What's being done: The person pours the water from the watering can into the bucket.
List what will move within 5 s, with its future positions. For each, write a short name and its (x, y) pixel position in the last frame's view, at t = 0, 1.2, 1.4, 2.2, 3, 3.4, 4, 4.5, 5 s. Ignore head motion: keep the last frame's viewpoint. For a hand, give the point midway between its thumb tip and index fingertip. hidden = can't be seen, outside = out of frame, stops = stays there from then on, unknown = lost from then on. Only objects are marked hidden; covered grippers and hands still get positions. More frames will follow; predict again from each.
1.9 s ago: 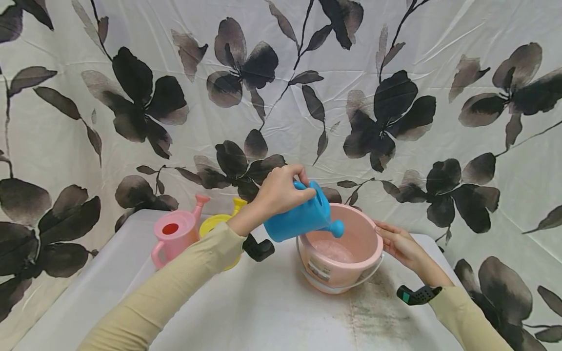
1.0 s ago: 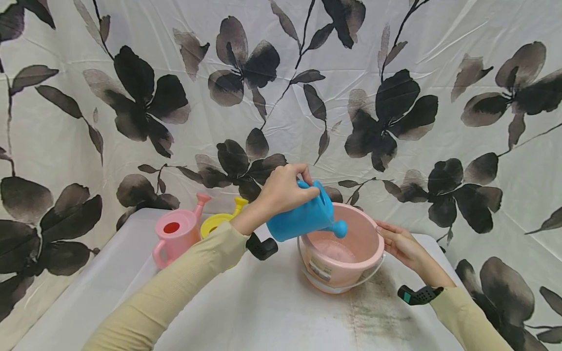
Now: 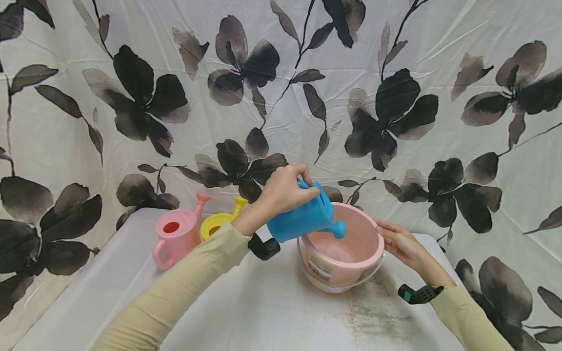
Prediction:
blue watering can: (300, 217) (306, 219) (306, 219) (309, 218) (313, 218) stops
left hand: (302, 188) (311, 192) (312, 192) (315, 191) (320, 194) (321, 193) (324, 192) (328, 194) (327, 195)

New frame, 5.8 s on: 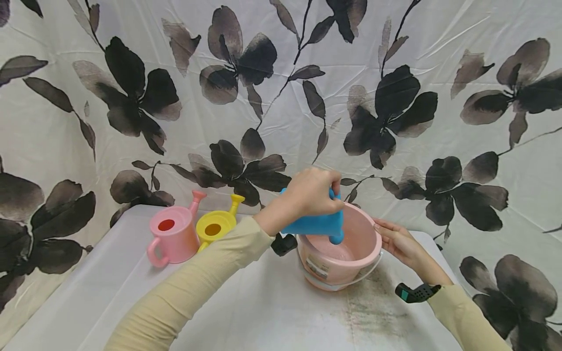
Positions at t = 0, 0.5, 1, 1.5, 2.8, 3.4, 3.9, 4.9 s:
blue watering can: (313, 219) (319, 221) (319, 220) (320, 215) (309, 221) (302, 219) (283, 220) (263, 238)
left hand: (328, 198) (333, 200) (333, 199) (332, 195) (307, 196) (284, 199) (253, 204) (237, 234)

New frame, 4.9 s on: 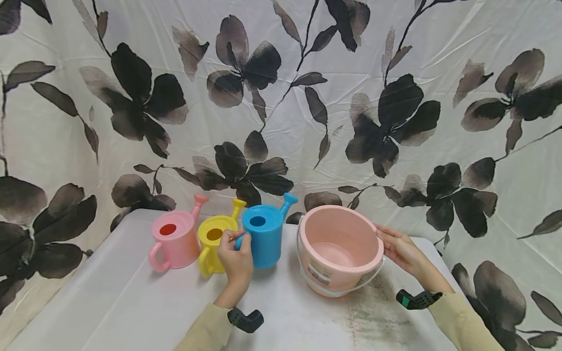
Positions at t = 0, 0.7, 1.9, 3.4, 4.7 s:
blue watering can: (263, 237) (262, 242) (261, 248) (268, 247) (268, 247)
left hand: (238, 232) (240, 238) (245, 249) (199, 246) (200, 248)

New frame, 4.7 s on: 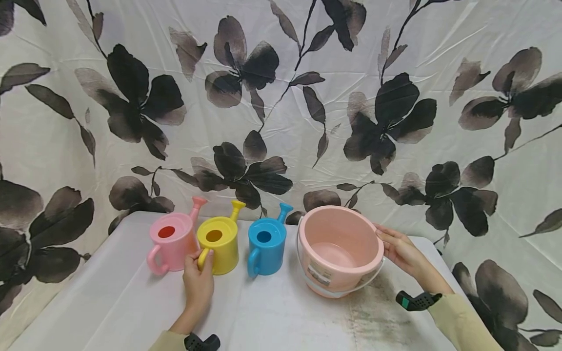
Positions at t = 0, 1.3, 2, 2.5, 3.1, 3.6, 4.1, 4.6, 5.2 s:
yellow watering can: (220, 245) (218, 234) (235, 221) (254, 221) (272, 222) (280, 226) (282, 222) (283, 220) (287, 217)
left hand: (201, 250) (191, 228) (207, 212) (227, 208) (251, 205) (262, 206) (265, 203) (268, 199) (276, 193)

